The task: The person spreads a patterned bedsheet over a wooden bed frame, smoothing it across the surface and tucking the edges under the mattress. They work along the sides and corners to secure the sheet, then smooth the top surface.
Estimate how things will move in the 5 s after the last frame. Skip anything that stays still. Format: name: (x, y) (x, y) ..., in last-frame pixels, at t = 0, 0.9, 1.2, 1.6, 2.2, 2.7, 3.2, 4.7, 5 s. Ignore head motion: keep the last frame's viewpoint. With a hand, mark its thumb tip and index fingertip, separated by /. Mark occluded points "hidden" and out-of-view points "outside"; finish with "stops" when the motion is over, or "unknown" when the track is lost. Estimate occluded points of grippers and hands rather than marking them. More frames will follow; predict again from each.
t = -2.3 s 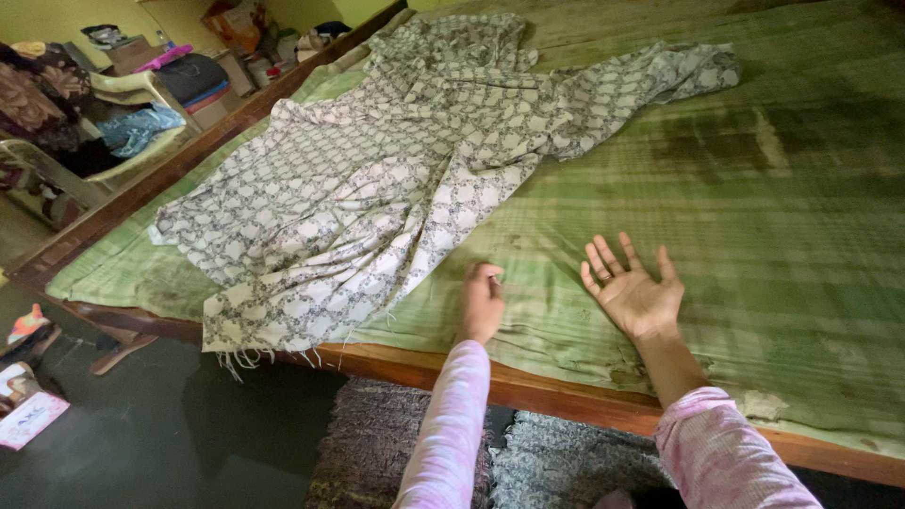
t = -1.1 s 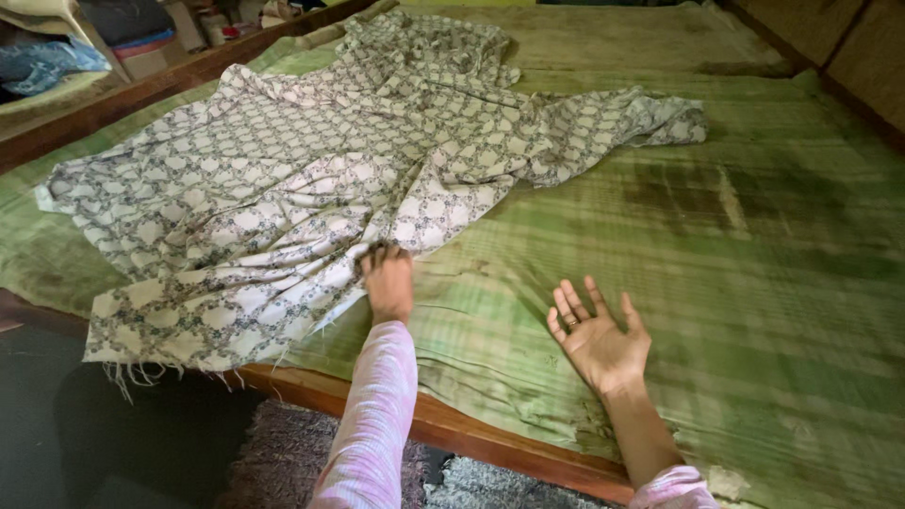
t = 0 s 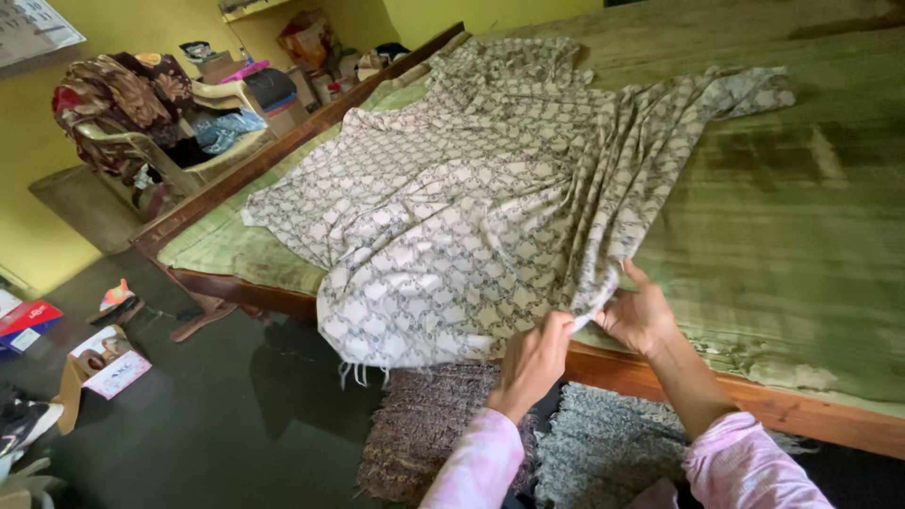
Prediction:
white patterned bedsheet: (474, 198) (522, 165) (528, 182) (506, 126) (584, 180) (692, 203) (731, 216) (770, 197) (755, 193)
left hand: (566, 328)/(562, 328) (402, 259)/(399, 259) (456, 237)/(446, 244) (443, 148)/(447, 157) (485, 283)/(483, 277) (705, 332)/(720, 307) outside outside outside
right hand: (623, 252)/(586, 268) outside (899, 298)/outside outside outside outside outside outside outside

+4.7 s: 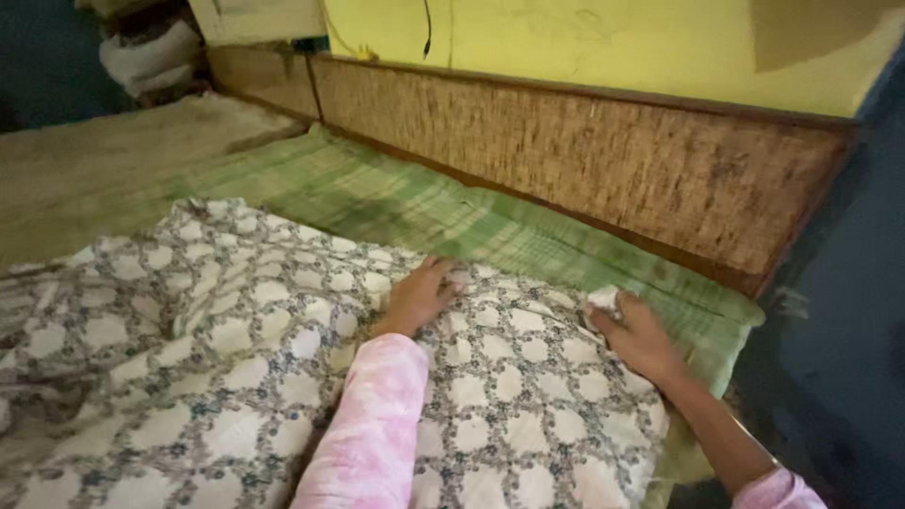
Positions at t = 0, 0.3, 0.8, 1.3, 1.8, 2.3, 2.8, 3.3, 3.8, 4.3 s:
white patterned bedsheet: (283, 361) (272, 356) (278, 359) (313, 368) (350, 359) (408, 398) (406, 369) (454, 334) stops
left hand: (456, 288)/(453, 263) (446, 294)/(456, 271) (460, 293)/(454, 283) (490, 285)/(489, 281) (458, 295)/(471, 266) (465, 296)/(472, 285) (427, 228)/(424, 230) (462, 189)/(462, 190) (463, 182)/(461, 178) (475, 198)/(480, 198)
right hand: (590, 310)/(616, 318) (593, 339)/(601, 335) (607, 343)/(628, 342) (615, 345)/(625, 370) (744, 418)/(755, 420) (674, 371)/(680, 332) (705, 316)/(702, 318) (680, 285)/(686, 275) (681, 282)/(699, 246) (720, 284)/(749, 270)

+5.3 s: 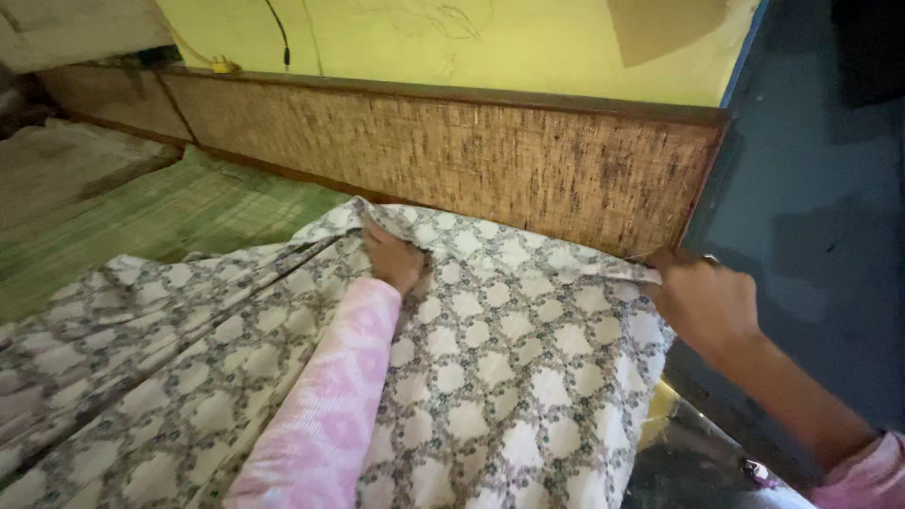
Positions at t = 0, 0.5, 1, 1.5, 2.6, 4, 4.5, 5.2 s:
white patterned bedsheet: (396, 368) (277, 393) (307, 403) (312, 377) (306, 390) (290, 381) (237, 452) outside
left hand: (410, 247)/(363, 218) (506, 311)/(494, 274) (484, 255)/(425, 258) (465, 215)/(473, 218) (504, 288)/(507, 243) (443, 288)/(427, 255) (422, 341)/(412, 306) outside
right hand: (646, 291)/(667, 271) (486, 408)/(508, 349) (562, 355)/(559, 323) (544, 324)/(559, 286) (555, 301)/(591, 269) (609, 303)/(634, 258) (555, 345)/(561, 298) (671, 397)/(684, 417)

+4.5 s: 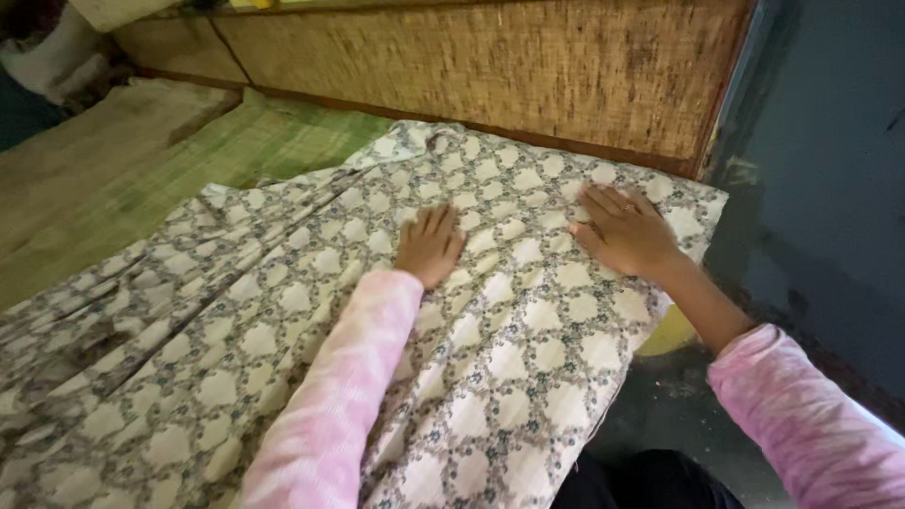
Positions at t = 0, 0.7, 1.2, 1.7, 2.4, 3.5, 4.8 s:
white patterned bedsheet: (318, 311) (298, 398) (294, 406) (315, 414) (362, 349) (410, 293) (459, 263)
left hand: (459, 235)/(450, 208) outside outside outside (574, 255)/(559, 225) (502, 142)/(484, 125) (423, 118)/(418, 116)
right hand: (572, 228)/(581, 189) (680, 272)/(695, 293) (741, 242)/(736, 247) (732, 253)/(723, 265) (770, 185)/(759, 189) (761, 162)/(770, 147) (527, 162)/(529, 138)

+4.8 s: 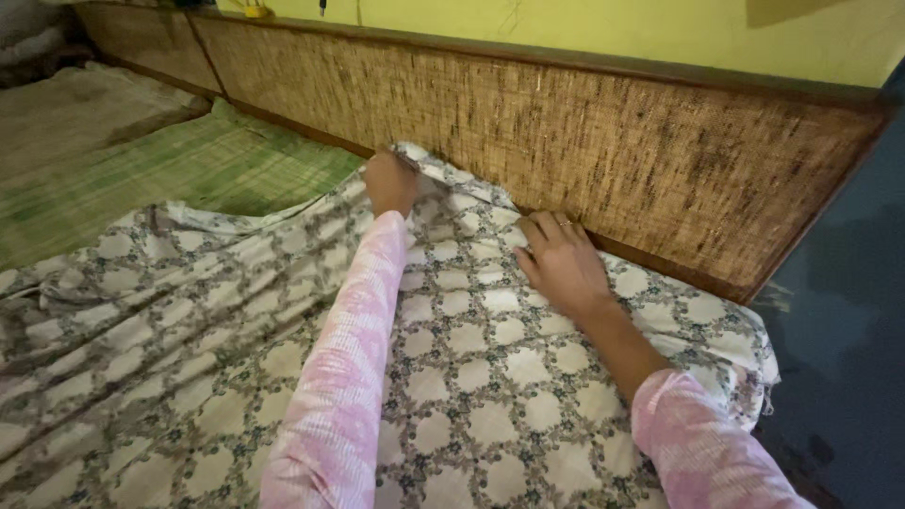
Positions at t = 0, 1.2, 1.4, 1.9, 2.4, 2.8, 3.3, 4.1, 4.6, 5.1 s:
white patterned bedsheet: (410, 353) (435, 344) (432, 342) (431, 347) (430, 347) (436, 345) (432, 347) (291, 377) outside outside
left hand: (397, 159)/(391, 156) (421, 180)/(420, 175) (420, 186)/(422, 179) (426, 181)/(422, 168) (408, 168)/(404, 187) (380, 153)/(369, 166) (378, 161)/(369, 173) (429, 239)/(408, 213) (462, 432)/(466, 393) outside
right hand: (516, 251)/(522, 222) (515, 237)/(522, 210) (508, 261)/(526, 217) (505, 245)/(498, 226) (497, 273)/(522, 236) (510, 247)/(493, 204) (499, 254)/(540, 248) (455, 275)/(471, 236) (635, 460)/(681, 399) outside

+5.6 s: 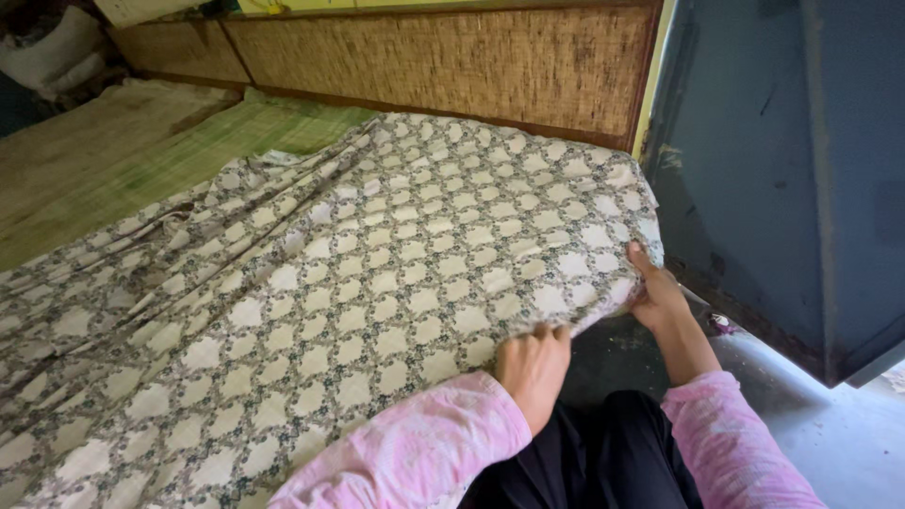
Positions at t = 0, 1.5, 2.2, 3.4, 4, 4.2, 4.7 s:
white patterned bedsheet: (332, 297) (345, 246) (351, 243) (335, 225) (349, 236) (340, 238) (346, 249)
left hand: (545, 347)/(552, 336) (591, 211)/(549, 178) (570, 205)/(563, 206) (509, 160)/(513, 163) (563, 225)/(589, 182) (544, 259)/(568, 213) (549, 274)/(545, 252)
right hand: (634, 247)/(623, 246) (621, 190)/(607, 175) (601, 158)/(582, 149) (550, 98)/(533, 99) (604, 137)/(587, 113) (618, 162)/(601, 146) (620, 165)/(593, 132)

